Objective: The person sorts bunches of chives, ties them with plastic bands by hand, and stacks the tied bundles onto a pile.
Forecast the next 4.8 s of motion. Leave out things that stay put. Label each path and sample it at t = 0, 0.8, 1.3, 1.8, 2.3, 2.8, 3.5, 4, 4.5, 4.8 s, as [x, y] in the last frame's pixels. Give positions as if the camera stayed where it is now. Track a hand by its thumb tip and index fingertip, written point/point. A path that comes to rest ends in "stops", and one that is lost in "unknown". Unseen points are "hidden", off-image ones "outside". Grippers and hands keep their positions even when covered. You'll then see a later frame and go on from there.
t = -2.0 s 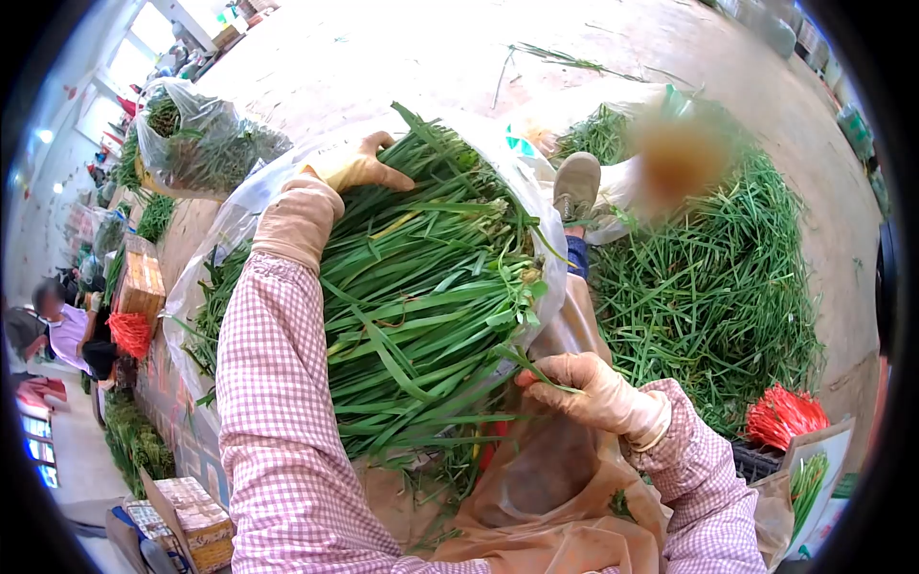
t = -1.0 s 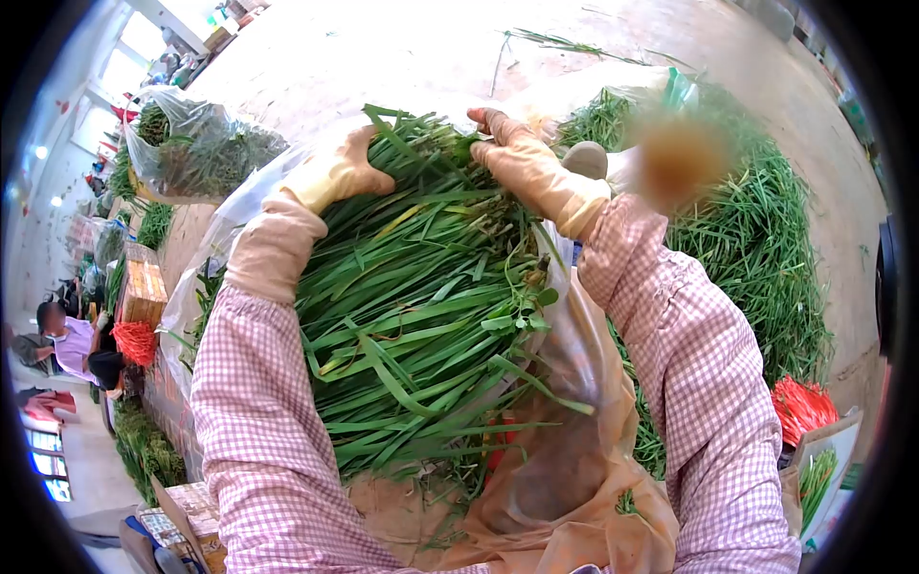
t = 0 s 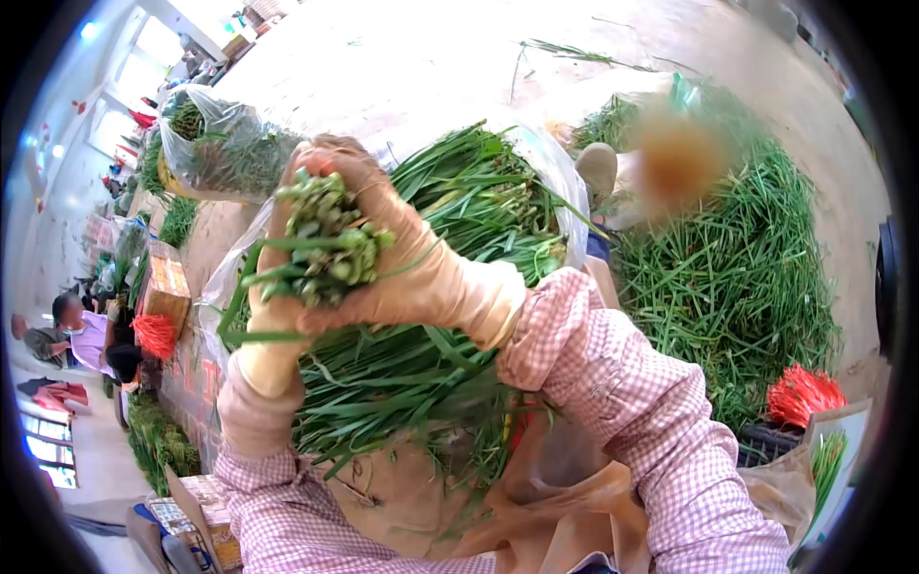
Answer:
bunch of green chives: [324, 251] [646, 474] [659, 461] [646, 454] [646, 445] [638, 431] [670, 444] [662, 438] [688, 462] [688, 449]
left hand: [340, 201]/[286, 141] [688, 450]/[695, 360] [559, 540]/[557, 491] [512, 523]/[503, 530] [443, 556]/[422, 554] unknown
right hand: [310, 331]/[314, 154] [775, 417]/[751, 384] [784, 419]/[765, 384] [764, 412]/[749, 385] [743, 409]/[720, 390] [723, 408]/[706, 400] [761, 403]/[746, 384] [760, 398]/[749, 388] [754, 389]/[751, 387] [748, 385]/[743, 384]

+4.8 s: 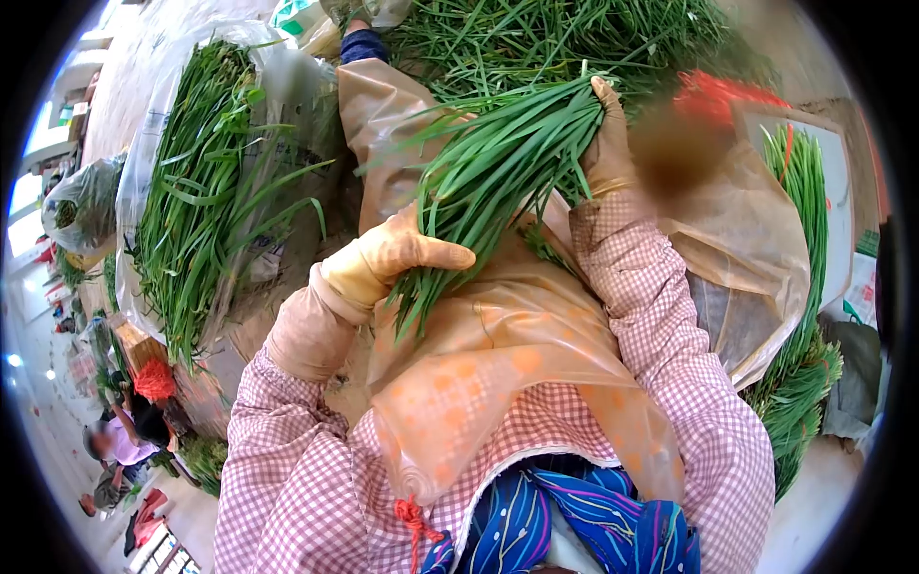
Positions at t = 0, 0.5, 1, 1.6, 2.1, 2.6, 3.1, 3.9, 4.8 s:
bunch of green chives: [503, 165] [517, 150] outside [442, 112] [386, 202] [399, 217] stops
left hand: [474, 261]/[498, 190] [503, 232]/[513, 225] outside [381, 220]/[360, 140] [348, 315]/[326, 268] [357, 321]/[338, 273] [362, 325]/[345, 276] [368, 333]/[354, 290] [368, 336]/[358, 297]
right hand: [592, 79]/[585, 81] [602, 83]/[590, 84] [489, 105]/[459, 118] [540, 67]/[479, 63] [491, 45]/[494, 49] [555, 66]/[571, 57] [546, 60]/[547, 70] [458, 176]/[465, 165] [592, 87]/[596, 92]

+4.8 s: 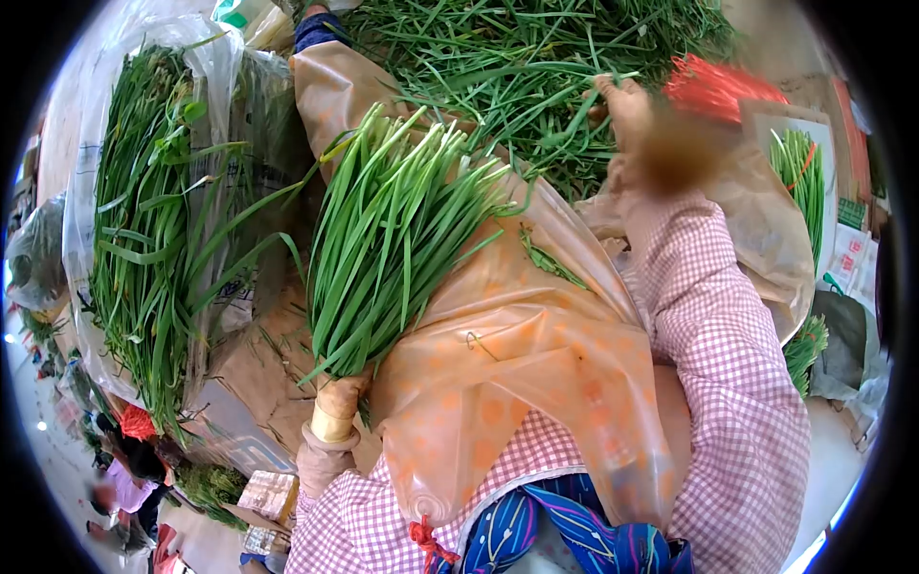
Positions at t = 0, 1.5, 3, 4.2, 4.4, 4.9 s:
bunch of green chives: [388, 237] [386, 244] [407, 235] [421, 280] [415, 298] [375, 251]
left hand: [366, 372]/[348, 330] [378, 364]/[366, 328] [363, 375]/[337, 301] [356, 351]/[382, 287] [352, 346]/[394, 289] [268, 298]/[323, 238]
right hand: [591, 73]/[592, 77] [497, 213]/[513, 205] [535, 93]/[542, 93] [470, 210]/[459, 171] [427, 274]/[412, 225] [521, 32]/[493, 60]

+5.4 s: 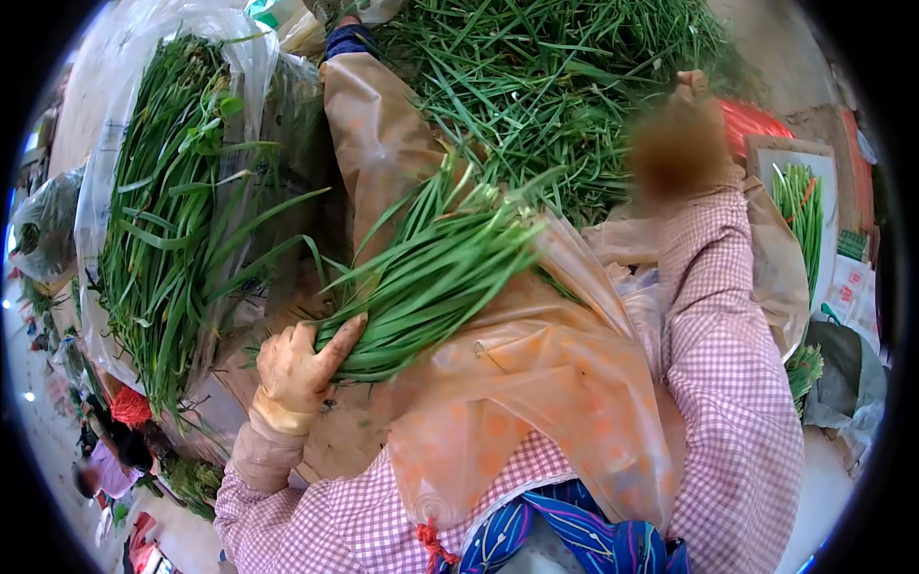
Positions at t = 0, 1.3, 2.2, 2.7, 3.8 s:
right hand: [675, 62]/[662, 69] [548, 151]/[543, 158] [471, 185]/[473, 186] [457, 133]/[458, 141] [430, 203]/[434, 191]

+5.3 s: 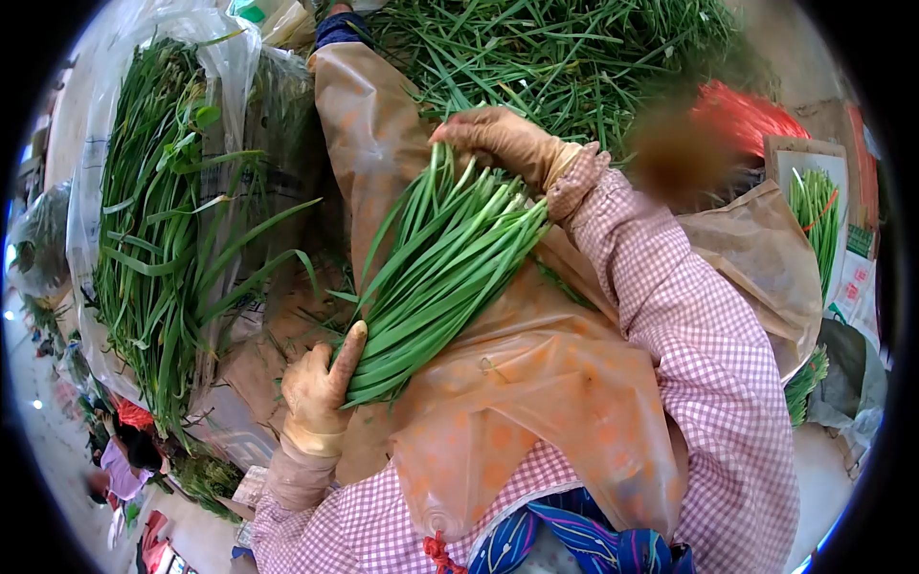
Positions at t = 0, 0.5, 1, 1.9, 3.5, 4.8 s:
bunch of green chives: [438, 270] [437, 263] [412, 255] [406, 252] [498, 274] [540, 319]
left hand: [353, 369]/[361, 322] [363, 368]/[356, 316] [372, 369]/[365, 334] [382, 369]/[376, 335] [307, 371]/[274, 208] [522, 325]/[539, 274]
right hand: [440, 133]/[434, 142] [432, 161]/[434, 160] [499, 152]/[494, 166] [515, 193]/[510, 198] [553, 125]/[461, 159] [730, 124]/[640, 79]

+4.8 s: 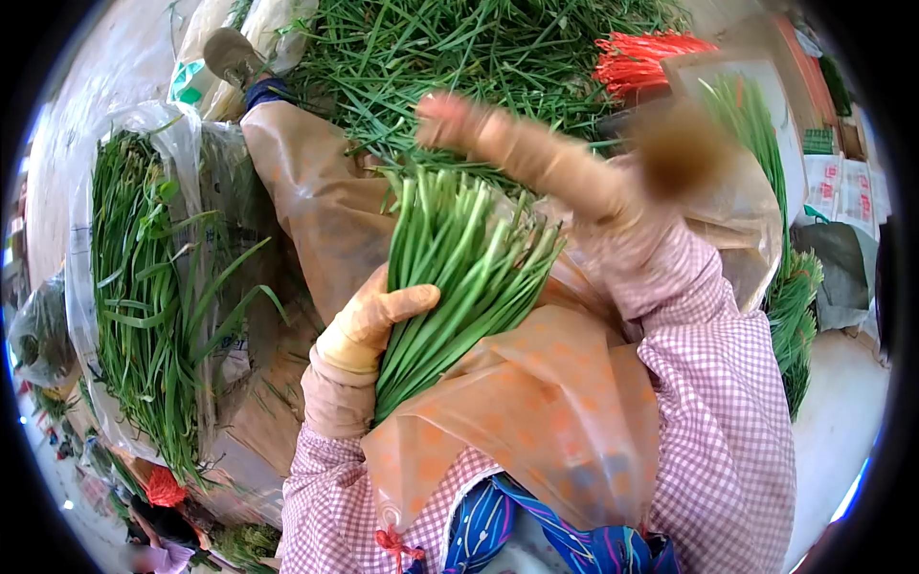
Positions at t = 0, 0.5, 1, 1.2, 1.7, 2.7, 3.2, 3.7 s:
bunch of green chives: [457, 284] [434, 277] [403, 294] [398, 302] [496, 245] [526, 216] [506, 217] [506, 218]
left hand: [430, 288]/[453, 248] [444, 293]/[439, 220] [404, 264]/[438, 241] [423, 272]/[457, 256] [354, 273]/[395, 256] [376, 306]/[391, 313] [269, 351]/[292, 339] [426, 359]/[412, 354]
right hand: [553, 49]/[478, 53] [499, 206]/[470, 158] [433, 182]/[412, 160] [409, 184]/[368, 133] [642, 54]/outside [667, 74]/[642, 30] [645, 74]/[624, 44] [628, 76]/[609, 46]

